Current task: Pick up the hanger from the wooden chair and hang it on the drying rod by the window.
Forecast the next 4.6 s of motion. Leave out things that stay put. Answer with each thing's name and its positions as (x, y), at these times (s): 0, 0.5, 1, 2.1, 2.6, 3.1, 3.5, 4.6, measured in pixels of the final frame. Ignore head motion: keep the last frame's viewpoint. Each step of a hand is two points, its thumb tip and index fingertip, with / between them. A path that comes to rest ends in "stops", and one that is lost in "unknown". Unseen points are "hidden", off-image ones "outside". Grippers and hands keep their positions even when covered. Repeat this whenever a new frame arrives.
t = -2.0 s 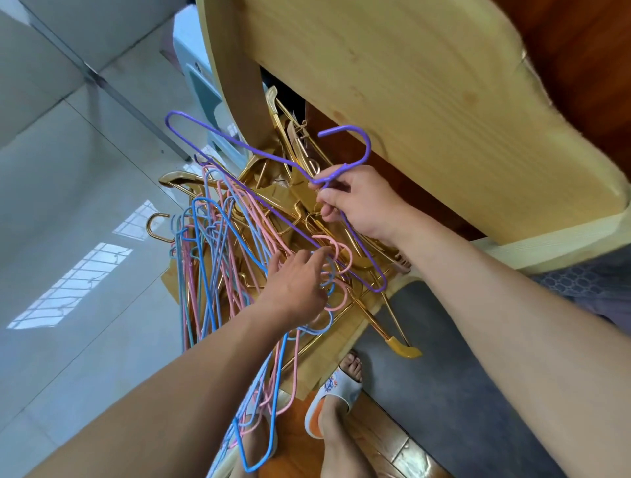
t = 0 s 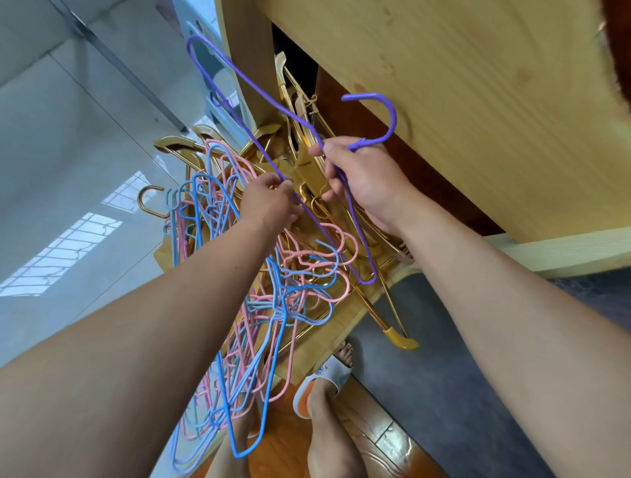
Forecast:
purple hanger: (296, 166) (277, 171) (273, 157) outside outside outside outside hidden
bright blue hanger: (264, 315) (264, 315) (264, 315) (264, 315) (264, 315) (237, 321) (223, 339) outside
left hand: (286, 182)/(293, 181) (284, 196)/(286, 196) (286, 188)/(294, 186) outside outside outside outside unknown
right hand: (325, 152)/(313, 168) (303, 148)/(289, 161) (293, 122)/(289, 140) outside (270, 451)/(276, 436) (251, 444)/(243, 436) (233, 473)/(228, 461) outside

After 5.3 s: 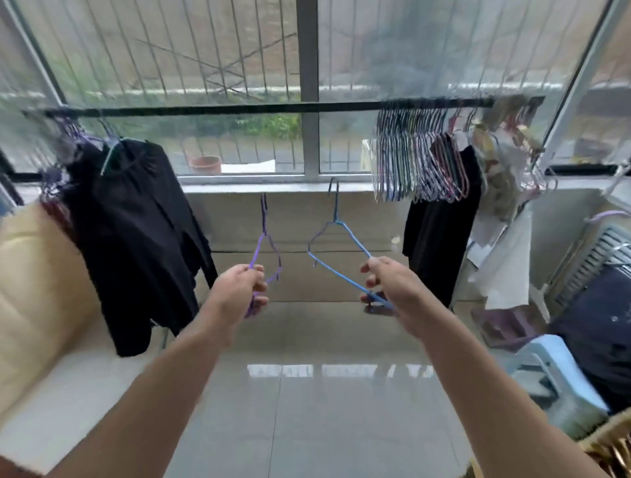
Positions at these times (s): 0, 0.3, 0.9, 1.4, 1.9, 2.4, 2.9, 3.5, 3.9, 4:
purple hanger: (266, 256) (243, 170) (278, 119) (300, 114) (351, 123) (376, 136) (372, 142) hidden hidden hidden
bright blue hanger: (345, 256) (322, 200) (355, 127) (371, 144) (375, 152) (375, 152) (375, 152) hidden hidden hidden
left hand: (258, 277)/(263, 271) (239, 198)/(245, 195) (274, 149)/(280, 146) (294, 145)/(299, 141) (353, 154)/(355, 160) (375, 166)/(376, 167) (370, 196)/(378, 197) (411, 377)/(416, 385) outside outside
right hand: (370, 264)/(360, 272) (335, 219)/(326, 223) (361, 132)/(354, 139) (378, 163)/(375, 167) (397, 146)/(398, 144) (417, 154)/(415, 155) (414, 202)/(411, 203) (491, 456)/(485, 450) outside outside

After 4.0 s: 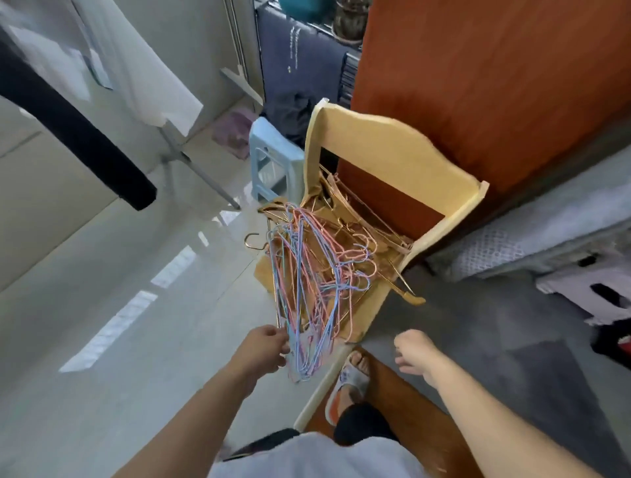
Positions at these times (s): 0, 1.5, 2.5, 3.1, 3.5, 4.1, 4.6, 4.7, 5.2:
pale blue hanger: hidden (325, 294) (332, 301) (347, 308) (367, 309) (358, 276) (275, 259) (258, 262) (233, 295)
pale blue hanger: hidden (321, 291) (329, 294) (332, 293) (335, 294) (333, 283) (333, 283) (333, 283) (330, 296)
left hand: (281, 337)/(289, 345) (307, 345)/(299, 338) (319, 347)/(324, 343) (322, 342)/(323, 335) (322, 342)/(324, 335) (309, 319)/(307, 320) (275, 333)/(241, 303) (252, 339)/(230, 316) (235, 361)/(217, 349)
right hand: (400, 346)/(398, 346) (366, 286)/(364, 286) (378, 295)/(380, 293) (388, 288)/(383, 286) (409, 280)/(402, 276) (419, 260)/(412, 252) (336, 252)/(332, 248) (311, 250)/(304, 250) (370, 295)/(369, 298)

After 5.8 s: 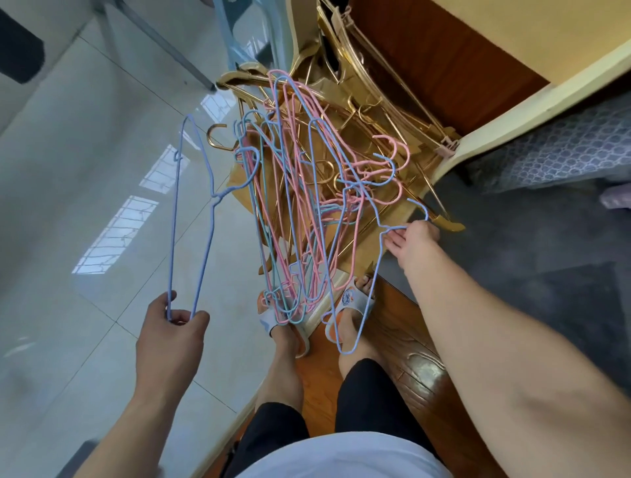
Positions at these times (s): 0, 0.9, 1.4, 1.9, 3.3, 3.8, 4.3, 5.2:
pale blue hanger: (194, 217) outside hidden hidden hidden hidden hidden hidden
pale blue hanger: (352, 237) (360, 319) outside hidden hidden hidden hidden hidden
left hand: (198, 314)/(178, 292) (127, 361)/(104, 330) outside outside unknown
right hand: (416, 236)/(397, 231) (475, 139)/(430, 157) unknown

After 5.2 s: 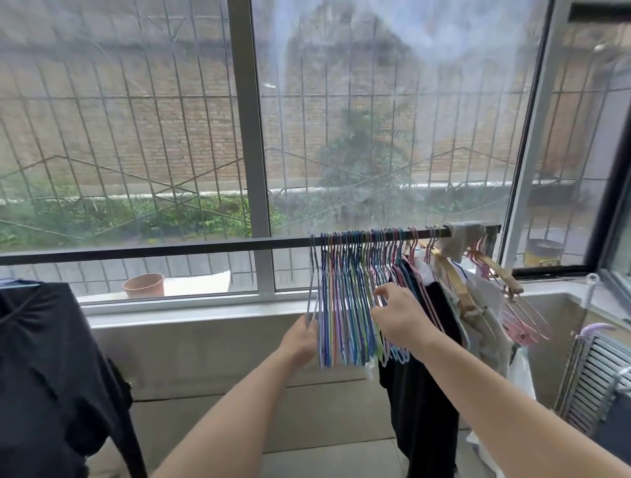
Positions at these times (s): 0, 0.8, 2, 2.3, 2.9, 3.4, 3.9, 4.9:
pale blue hanger: (314, 291) (310, 319) hidden hidden hidden hidden hidden hidden
left hand: (313, 318)/(308, 314) outside outside outside outside outside outside outside
right hand: (379, 308)/(378, 287) outside outside outside outside outside unknown

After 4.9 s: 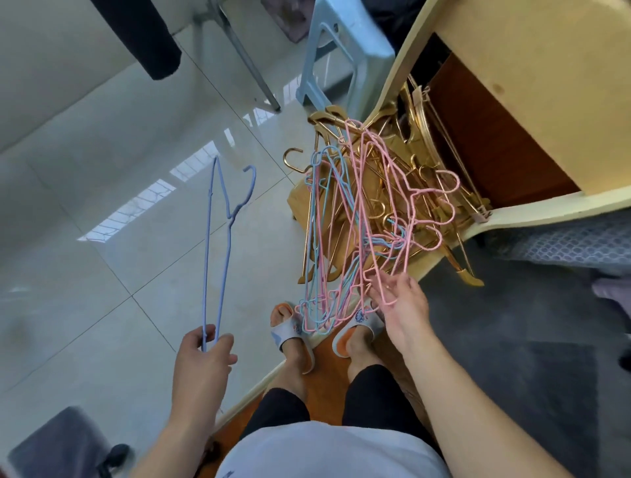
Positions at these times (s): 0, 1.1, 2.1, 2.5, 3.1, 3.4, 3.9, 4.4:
pink hanger: (387, 217) outside hidden hidden hidden hidden hidden hidden
right hand: (399, 275)/(387, 274) outside unknown

